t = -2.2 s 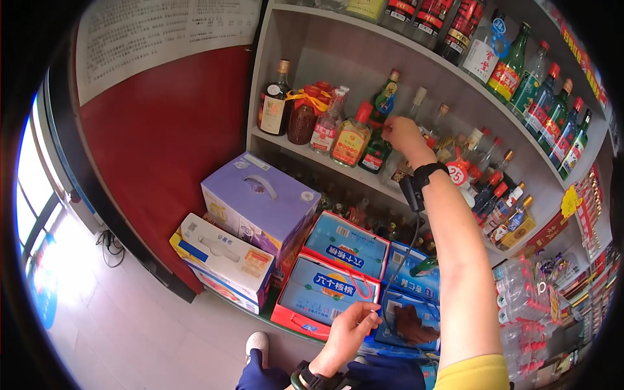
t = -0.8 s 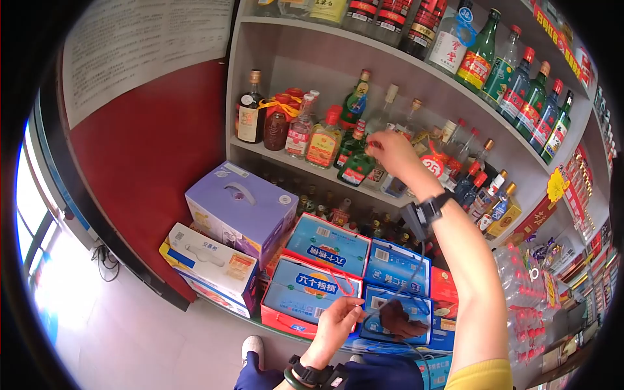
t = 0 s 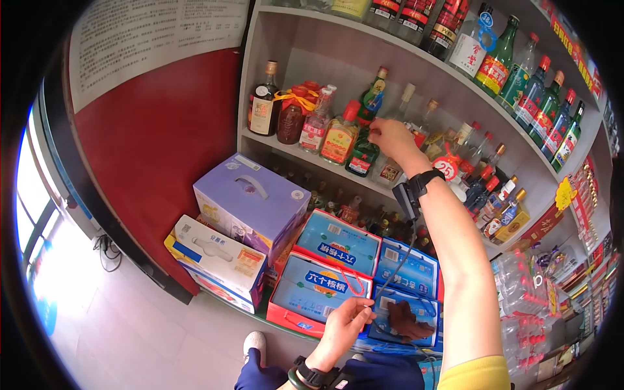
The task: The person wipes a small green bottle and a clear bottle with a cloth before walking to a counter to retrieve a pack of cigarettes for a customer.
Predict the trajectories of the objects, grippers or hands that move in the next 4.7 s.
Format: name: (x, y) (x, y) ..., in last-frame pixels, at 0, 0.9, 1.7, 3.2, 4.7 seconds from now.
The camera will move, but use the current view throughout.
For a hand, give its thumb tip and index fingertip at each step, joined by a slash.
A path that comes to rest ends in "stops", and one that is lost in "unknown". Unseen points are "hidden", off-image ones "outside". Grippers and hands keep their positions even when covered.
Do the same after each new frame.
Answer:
clear textured glass bottle with orange neck: (388, 170) (395, 179) (430, 260) (435, 262) (435, 262)
clear textured glass bottle with orange neck: hidden (394, 151) (394, 151) (408, 304) (377, 303)
brown cloth: (409, 322) (409, 322) (409, 322) (409, 322) (416, 298)
left hand: (368, 309)/(370, 301) (364, 308)/(366, 301) (371, 308)/(373, 301) (377, 323)/(370, 303) (402, 325)/(385, 301)
right hand: (372, 136)/(372, 127) (417, 162)/(416, 150) (445, 236)/(446, 230) (429, 294)/(425, 287) (421, 324)/(436, 295)

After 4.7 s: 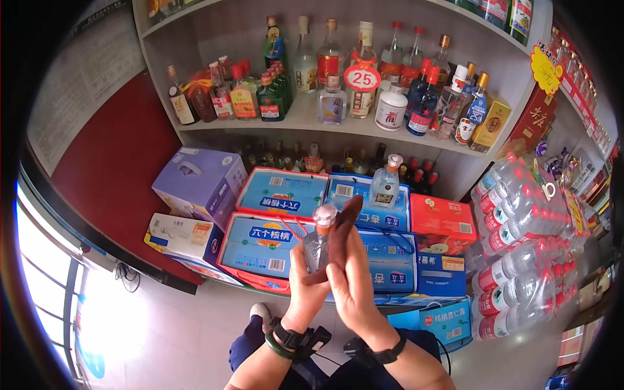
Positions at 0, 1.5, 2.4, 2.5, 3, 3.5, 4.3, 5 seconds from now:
clear textured glass bottle with orange neck: (319, 247) (321, 251) (332, 237) (320, 234) (302, 252) (319, 278) (315, 274) (324, 272)
brown cloth: (343, 232) (345, 245) (301, 236) (297, 244) (331, 262) (331, 251) (360, 268) (342, 231)
left hand: (343, 268)/(311, 241) (335, 279)/(307, 250) (309, 264)/(295, 248) (308, 259)/(291, 241) (313, 274)/(282, 247) (328, 303)/(305, 262) (295, 287)/(296, 263) (326, 298)/(300, 260)
right hand: (331, 264)/(344, 223) (339, 254)/(337, 229) (301, 267)/(293, 244) (298, 276)/(289, 254) (328, 259)/(327, 244) (327, 265)/(331, 246) (349, 249)/(345, 241) (332, 249)/(337, 223)

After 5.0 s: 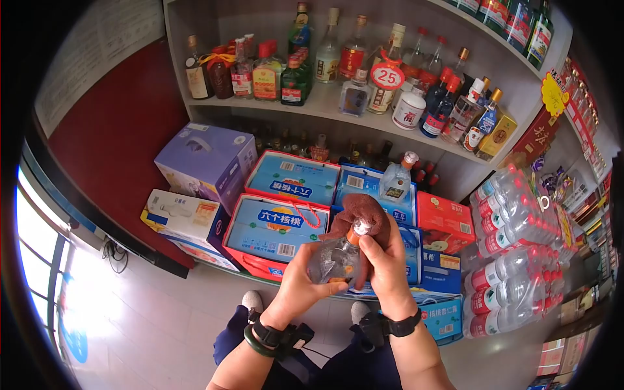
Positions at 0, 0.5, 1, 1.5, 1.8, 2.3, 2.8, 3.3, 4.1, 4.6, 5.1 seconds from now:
clear textured glass bottle with orange neck: (337, 259) (336, 255) (305, 230) (303, 239) (285, 233) (306, 234) (288, 232) (320, 257) (320, 254) (319, 243) (322, 239)
brown cloth: (364, 218) (375, 224) (332, 246) (329, 241) (317, 257) (328, 245) (317, 253) (346, 265) (343, 257) (346, 260) (344, 247)
left hand: (344, 284)/(319, 245) (348, 283)/(322, 247) (321, 251)/(301, 229) (293, 247)/(310, 230) (263, 238)/(293, 222) (287, 240)/(292, 220) (258, 236)/(290, 219) (302, 267)/(319, 237) (291, 241)/(310, 235) (326, 267)/(304, 232) (308, 256)/(307, 222)
right hand: (365, 233)/(365, 210) (367, 231)/(375, 208) (331, 267)/(323, 247) (327, 263)/(331, 226) (315, 280)/(315, 245) (327, 259)/(335, 222) (313, 275)/(318, 243) (351, 242)/(344, 222) (352, 240)/(338, 226) (354, 253)/(344, 237) (346, 250)/(348, 214)

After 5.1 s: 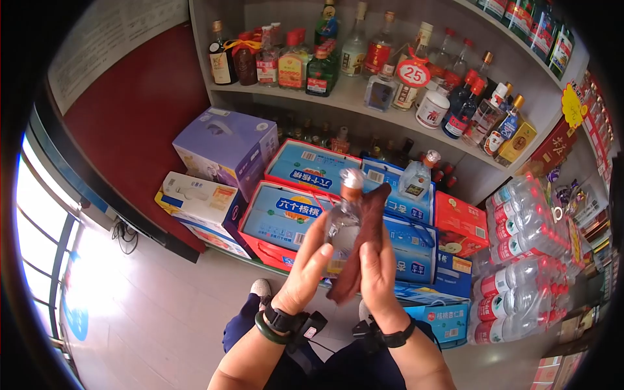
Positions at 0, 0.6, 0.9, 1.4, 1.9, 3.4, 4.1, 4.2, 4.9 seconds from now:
clear textured glass bottle with orange neck: (343, 230) (324, 222) (348, 239) (323, 227) (352, 257) (340, 232) (314, 224) (320, 225) (339, 237)
brown cloth: (366, 239) (349, 240) (374, 251) (350, 256) (381, 276) (367, 240) (343, 261) (346, 263) (362, 263)
left hand: (329, 246)/(328, 212) (292, 223)/(322, 212) (322, 231)/(340, 218) (322, 242)/(315, 212) (353, 286)/(342, 230) (352, 260)/(331, 214) (316, 242)/(303, 205) (327, 247)/(304, 204) (353, 259)/(318, 214)
right hand: (368, 242)/(372, 206) (343, 262)/(357, 226) (385, 224)/(370, 209) (343, 270)/(352, 241) (355, 261)/(352, 228) (362, 256)/(375, 220) (361, 253)/(348, 231) (366, 248)/(345, 230) (379, 239)/(357, 227)

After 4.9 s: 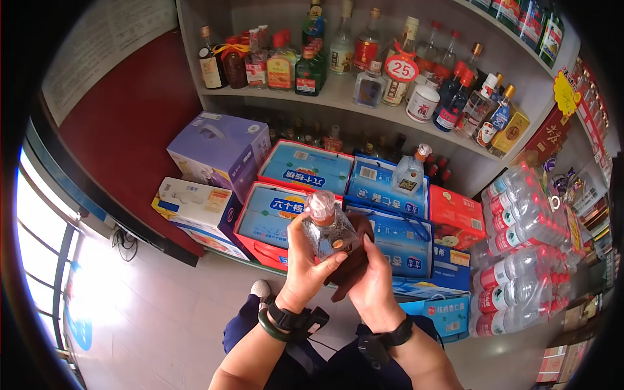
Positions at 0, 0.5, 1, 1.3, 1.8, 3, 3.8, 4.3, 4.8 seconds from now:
clear textured glass bottle with orange neck: (331, 234) (318, 231) (342, 249) (350, 252) (336, 246) (322, 229) (323, 229) (304, 207) (282, 212)
brown cloth: (355, 259) (363, 252) (385, 243) (393, 247) (371, 245) (383, 223) (387, 226) (444, 219) (404, 176)
left hand: (345, 256)/(309, 212) (336, 248)/(301, 211) (341, 267)/(340, 227) (335, 268)/(350, 236) (333, 260)/(332, 225) (328, 247)/(305, 213) (334, 244)/(319, 207) (306, 224)/(290, 190) (283, 234)/(265, 193)
right hand: (371, 234)/(348, 224) (387, 230)/(370, 218) (389, 229)/(384, 214) (397, 223)/(388, 213) (368, 242)/(373, 219) (406, 222)/(392, 201) (415, 206)/(404, 193) (464, 205)/(455, 193) (401, 164)/(406, 156)

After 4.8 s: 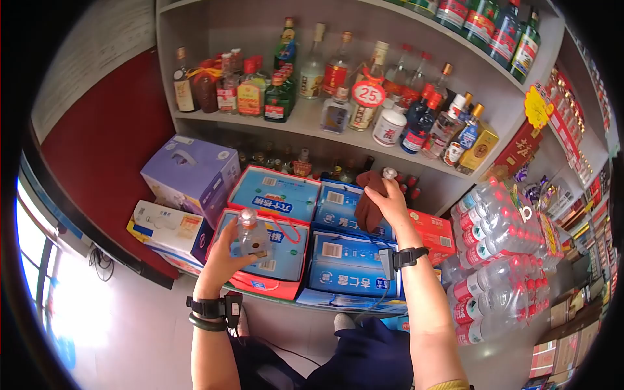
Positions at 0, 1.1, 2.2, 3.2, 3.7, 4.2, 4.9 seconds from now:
clear textured glass bottle with orange neck: (380, 195) (312, 269) (326, 272) (341, 277) (317, 252) (332, 266) (324, 272)
brown cloth: (370, 201) (409, 236) (382, 276) (348, 245) (326, 252) (353, 284) (347, 275)
left hand: (253, 260)/(235, 220) (293, 282)/(299, 252) (324, 294)/(305, 260) (350, 296)/(336, 272) (305, 261)/(300, 247) (299, 264)/(329, 259) (288, 263)/(326, 263)
right hand: (366, 189)/(372, 180) (436, 227)/(425, 201) (399, 232)/(368, 236) (355, 250)/(357, 234) (327, 277)/(331, 260) (365, 248)/(354, 233) (360, 254)/(345, 233)

